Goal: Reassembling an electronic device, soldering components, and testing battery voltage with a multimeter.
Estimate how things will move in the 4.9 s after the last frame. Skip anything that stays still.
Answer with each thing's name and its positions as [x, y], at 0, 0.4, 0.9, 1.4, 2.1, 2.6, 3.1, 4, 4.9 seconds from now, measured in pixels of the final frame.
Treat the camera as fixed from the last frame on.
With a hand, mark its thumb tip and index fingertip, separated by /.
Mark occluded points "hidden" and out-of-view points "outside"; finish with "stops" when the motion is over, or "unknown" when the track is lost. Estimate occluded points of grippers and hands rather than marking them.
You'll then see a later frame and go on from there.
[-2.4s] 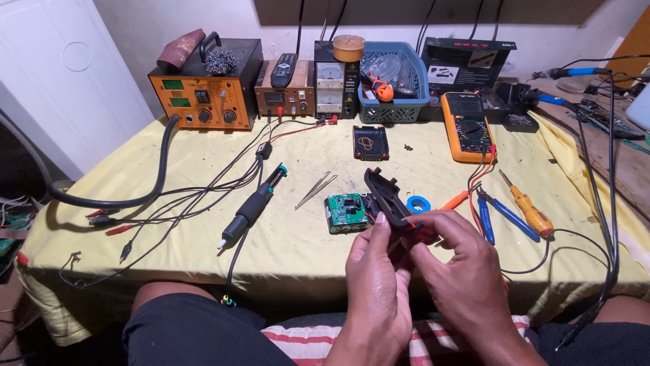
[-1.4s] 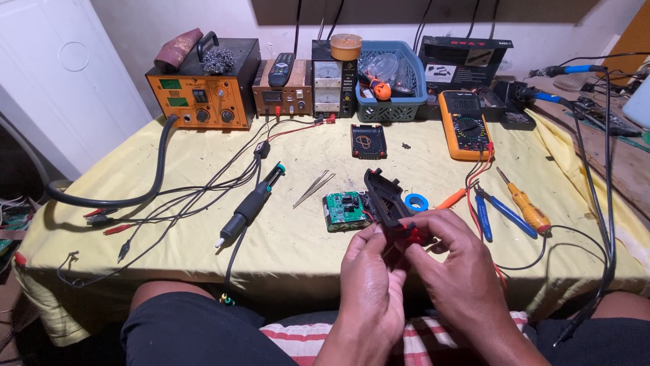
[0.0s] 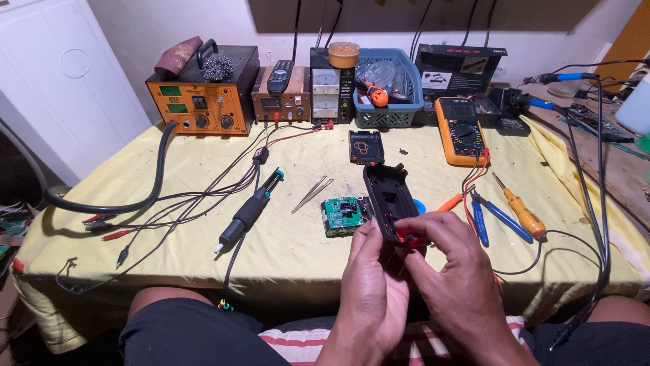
black battery casing with red latch: [392, 204] [376, 203] [388, 205] stops
left hand: [380, 219]/[382, 217] [361, 219]/[365, 215] [367, 222]/[376, 215] [372, 220]/[385, 213] [369, 221]/[384, 215] [366, 219]/[386, 214] stops
right hand: [410, 252]/[396, 228] [417, 260]/[400, 223] [398, 252]/[394, 235] [400, 250]/[393, 235] [396, 252]/[392, 238] [396, 255]/[394, 239] [395, 253]/[390, 235] [399, 251]/[394, 233] [403, 249]/[398, 237]

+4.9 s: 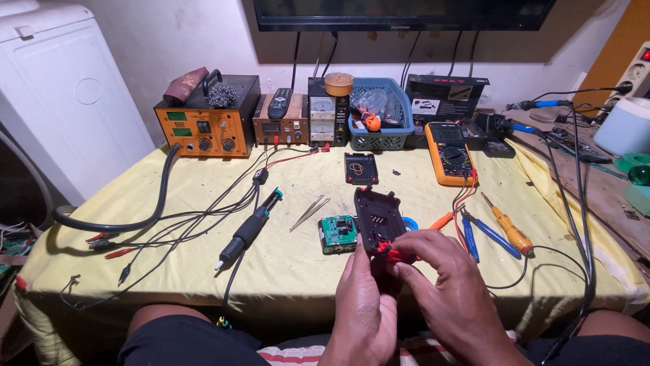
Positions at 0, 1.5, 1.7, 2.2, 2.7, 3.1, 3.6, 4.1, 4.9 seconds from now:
right hand: [396, 265]/[391, 253] [391, 266]/[381, 244] [392, 264]/[380, 241] [395, 265]/[382, 245] [396, 260]/[383, 242] [397, 261]/[379, 242] [395, 273]/[382, 248] [417, 241]/[407, 235] [418, 247]/[409, 249]

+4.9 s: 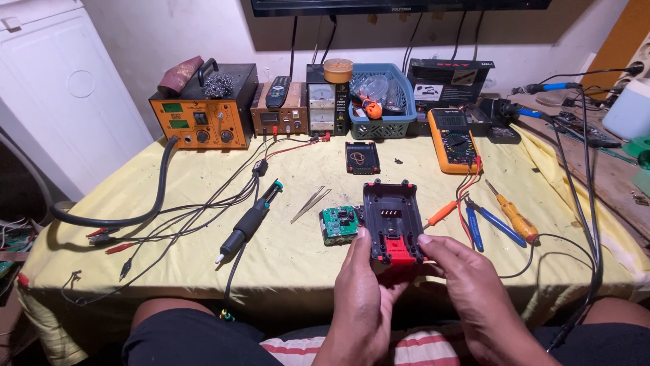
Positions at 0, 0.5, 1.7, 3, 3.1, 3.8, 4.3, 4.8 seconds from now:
black battery casing with red latch: [392, 222] [384, 204] [327, 149] [329, 157] stops
left hand: [359, 231]/[381, 223] [376, 220]/[373, 216] [311, 158]/[322, 162] [309, 164]/[316, 169] [312, 180]/[319, 182] [344, 242]/[319, 212] [346, 252]/[317, 207] [346, 248]/[319, 205]
right hand: [420, 239]/[411, 242] [406, 214]/[404, 220] [419, 217]/[407, 223] [420, 236]/[410, 240] [421, 237]/[411, 241] [417, 245]/[409, 246] stops

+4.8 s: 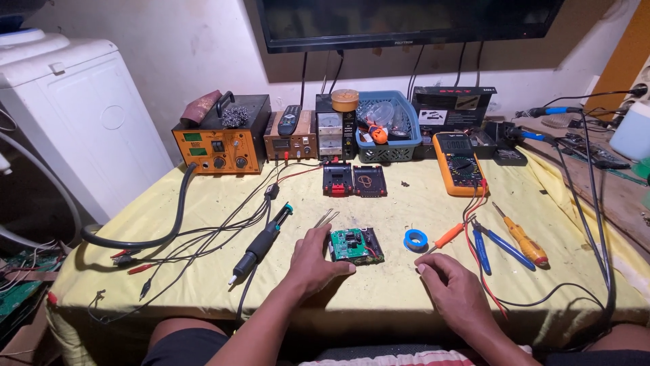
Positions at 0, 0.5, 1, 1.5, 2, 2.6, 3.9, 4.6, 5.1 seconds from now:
left hand: [353, 267]/[328, 225] [352, 268]/[331, 229] [351, 269]/[331, 230] [351, 270]/[330, 229] [351, 268]/[330, 230] [367, 264]/[328, 230] [376, 267]/[356, 225] [375, 255]/[360, 224] [374, 254]/[373, 242]

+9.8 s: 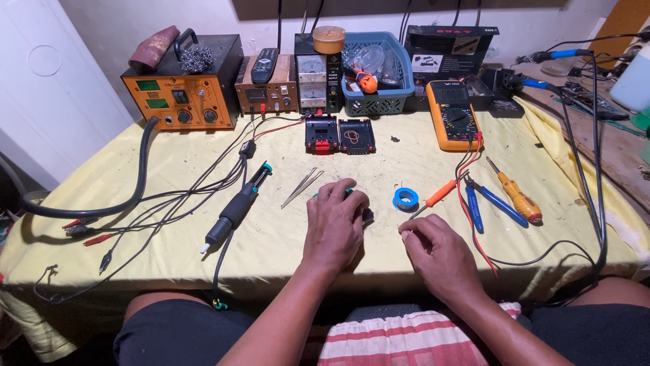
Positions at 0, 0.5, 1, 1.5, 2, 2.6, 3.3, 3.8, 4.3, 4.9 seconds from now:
blue-handled soldering iron: [560, 54] [560, 54] [560, 54] [560, 54] [560, 54] [561, 57] [552, 64] [584, 50] [475, 210] [456, 235]
right hand: [407, 233]/[400, 233] [406, 232]/[400, 234] [407, 233]/[400, 235] [406, 232]/[399, 234] [495, 96]/[488, 98] [555, 67]/[554, 59] [558, 50]/[539, 68] [597, 39]/[587, 46] [461, 193]/[448, 188] [434, 220]/[428, 217]

